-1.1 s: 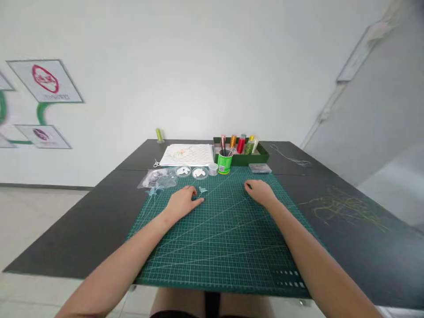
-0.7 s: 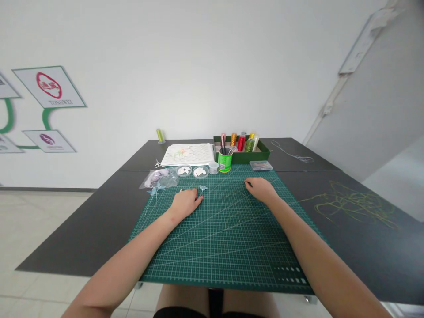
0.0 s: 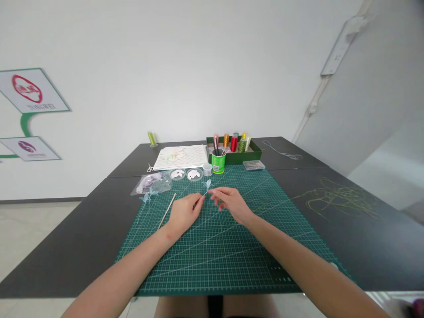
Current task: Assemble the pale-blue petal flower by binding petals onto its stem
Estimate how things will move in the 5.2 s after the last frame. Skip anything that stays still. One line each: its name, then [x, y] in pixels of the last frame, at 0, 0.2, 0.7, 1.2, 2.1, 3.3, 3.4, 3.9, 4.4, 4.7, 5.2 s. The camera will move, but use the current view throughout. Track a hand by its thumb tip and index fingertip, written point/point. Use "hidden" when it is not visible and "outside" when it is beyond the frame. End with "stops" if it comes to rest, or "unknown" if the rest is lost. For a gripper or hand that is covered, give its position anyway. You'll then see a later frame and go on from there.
pale-blue petal sprig on wire stem: [208, 185] [212, 188] [214, 188] [216, 187] [218, 186] [211, 191] [212, 192] [206, 189] [202, 187] [205, 189] [212, 194]
pale-blue petal sprig on wire stem: [151, 194] [151, 194] [151, 194] [155, 192] [160, 188] [198, 185] stops
pale-blue petal sprig on wire stem: [144, 199] [144, 199] [144, 199] [148, 195] [154, 189] [191, 187] stops
thin green binding thread: [260, 208] [260, 208] [260, 208] [260, 208] [260, 208] [260, 208] [260, 208] [240, 201] [228, 198] [219, 203] [217, 203]
left hand: [203, 198]/[199, 207] [208, 201]/[206, 213] [214, 203]/[213, 215] [170, 192]/[167, 199] [162, 194]/[161, 200] [207, 195]/[210, 192] [209, 194]/[213, 193] [209, 194]/[208, 194] [206, 190]/[206, 193] [205, 193]/[207, 196] [212, 199]/[214, 203]
right hand: [211, 191]/[208, 195] [210, 193]/[207, 194] [211, 196]/[212, 199] [213, 194]/[216, 198] [216, 192]/[218, 196] [210, 197]/[210, 198] [209, 198]/[210, 198] [218, 194]/[215, 194] [227, 196]/[227, 196] [219, 200]/[218, 201] [216, 199]/[214, 200]

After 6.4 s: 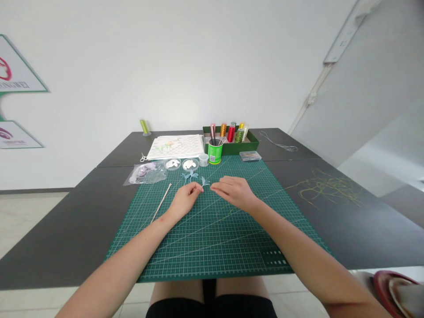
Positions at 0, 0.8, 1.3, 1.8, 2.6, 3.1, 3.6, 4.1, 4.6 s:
pale-blue petal sprig on wire stem: [204, 182] [209, 184] [208, 185] [216, 200] [202, 179] [215, 197] [215, 195] [206, 181] [201, 176]
thin green binding thread: [211, 188] [212, 191] [212, 191] [213, 189] [206, 195] [208, 191] [209, 191] [206, 190] [209, 185]
left hand: [200, 189]/[203, 193] [207, 189]/[207, 197] [204, 192]/[205, 200] [208, 204]/[206, 212] [197, 186]/[198, 192] [210, 202]/[209, 207] [208, 200]/[208, 204] [201, 186]/[204, 192] [199, 182]/[201, 189]
right hand: [213, 189]/[211, 190] [211, 189]/[210, 190] [213, 188]/[213, 190] [213, 186]/[212, 187] [207, 197]/[207, 199] [210, 190]/[207, 190] [214, 192]/[207, 194] [211, 193]/[204, 194] [220, 174]/[225, 178]

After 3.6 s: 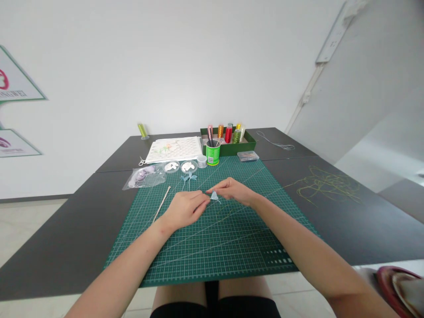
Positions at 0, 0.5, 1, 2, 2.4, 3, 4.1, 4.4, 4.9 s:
pale-blue petal sprig on wire stem: [214, 196] [205, 183] [199, 178] [189, 176] [190, 175] [204, 182] [208, 181] [206, 179] [202, 178]
thin green binding thread: [208, 193] [205, 192] [208, 186] [219, 175] [225, 180] [245, 180] [247, 179] [246, 179] [206, 191]
left hand: [207, 202]/[207, 205] [200, 188]/[203, 193] [197, 184]/[200, 191] [177, 171]/[180, 177] [184, 175]/[187, 180] [203, 188]/[207, 192] [208, 190]/[209, 188] [205, 187]/[205, 189] [195, 186]/[199, 186]
right hand: [212, 193]/[206, 195] [210, 194]/[203, 196] [218, 176]/[223, 179] [231, 162]/[232, 172] [257, 154]/[261, 148] [200, 188]/[198, 187] [205, 186]/[208, 192] [207, 184]/[205, 187] [206, 193]/[203, 194]

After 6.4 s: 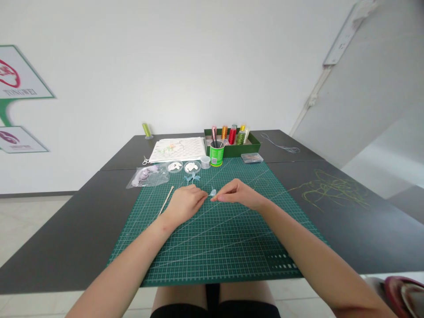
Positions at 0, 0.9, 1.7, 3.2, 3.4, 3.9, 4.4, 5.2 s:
pale-blue petal sprig on wire stem: [213, 193] [207, 179] [203, 177] [205, 179] [206, 180] [224, 204] [208, 181] [205, 178]
thin green binding thread: [212, 200] [207, 199] [252, 184] [212, 205] [212, 208] [214, 187] [209, 196] [216, 184]
left hand: [206, 197]/[206, 199] [200, 187]/[202, 182] [199, 182]/[202, 180] [199, 185]/[200, 187] [199, 187]/[200, 188] [216, 205]/[217, 205] [201, 187]/[203, 188] [201, 185]/[204, 185]
right hand: [217, 200]/[211, 202] [210, 198]/[205, 201] [220, 178]/[217, 173] [214, 204]/[211, 206] [216, 209]/[212, 210] [217, 185]/[212, 186] [213, 195]/[208, 198] [217, 179]/[211, 178]

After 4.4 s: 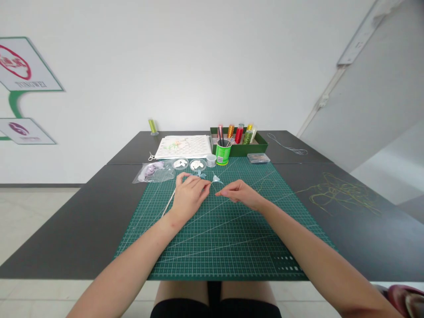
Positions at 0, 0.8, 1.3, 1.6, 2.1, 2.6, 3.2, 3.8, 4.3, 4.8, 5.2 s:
pale-blue petal sprig on wire stem: [215, 179] [212, 176] [213, 177] [220, 189] [229, 197] [212, 181] [231, 200] [217, 180] [208, 173] [217, 179] [219, 181]
thin green binding thread: [216, 194] [223, 182] [216, 190] [219, 195] [219, 189] [220, 206] [219, 190] [217, 196] [230, 181] [228, 204] [230, 208]
left hand: [209, 185]/[210, 186] [209, 182]/[211, 183] [209, 183]/[211, 184] [215, 195]/[216, 199] [221, 202]/[222, 203] [206, 186]/[207, 189] [224, 205]/[224, 206] [211, 187]/[213, 183] [206, 178]/[207, 177] [215, 186]/[215, 185] [216, 187]/[208, 186]
right hand: [220, 193]/[214, 196] [224, 178]/[218, 176] [219, 189]/[214, 194] [221, 195]/[215, 198] [221, 186]/[217, 190] [223, 205]/[219, 208] [221, 189]/[218, 191] [220, 195]/[215, 198] [230, 173]/[231, 177] [218, 185]/[216, 186] [218, 186]/[216, 190]

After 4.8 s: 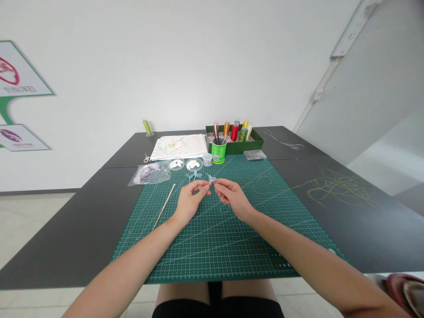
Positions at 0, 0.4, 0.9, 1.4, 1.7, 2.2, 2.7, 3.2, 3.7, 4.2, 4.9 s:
pale-blue petal sprig on wire stem: [211, 179] [214, 181] [215, 180] [221, 175] [220, 175] [219, 177] stops
pale-blue petal sprig on wire stem: [197, 175] [197, 175] [197, 175] [197, 175] [197, 176] [203, 176] [208, 174] stops
left hand: [210, 186]/[211, 185] [210, 187]/[203, 187] [210, 184]/[214, 194] [199, 183]/[202, 191] [191, 177]/[193, 181] [206, 181]/[207, 184] [212, 182]/[208, 183] [216, 185]/[210, 186] [218, 187]/[215, 186] [216, 186]/[216, 188] [214, 186]/[218, 191]
right hand: [213, 185]/[211, 186] [212, 186]/[211, 190] [213, 185]/[213, 191] [219, 178]/[217, 180] [218, 178]/[217, 180] [217, 181]/[216, 183] stops

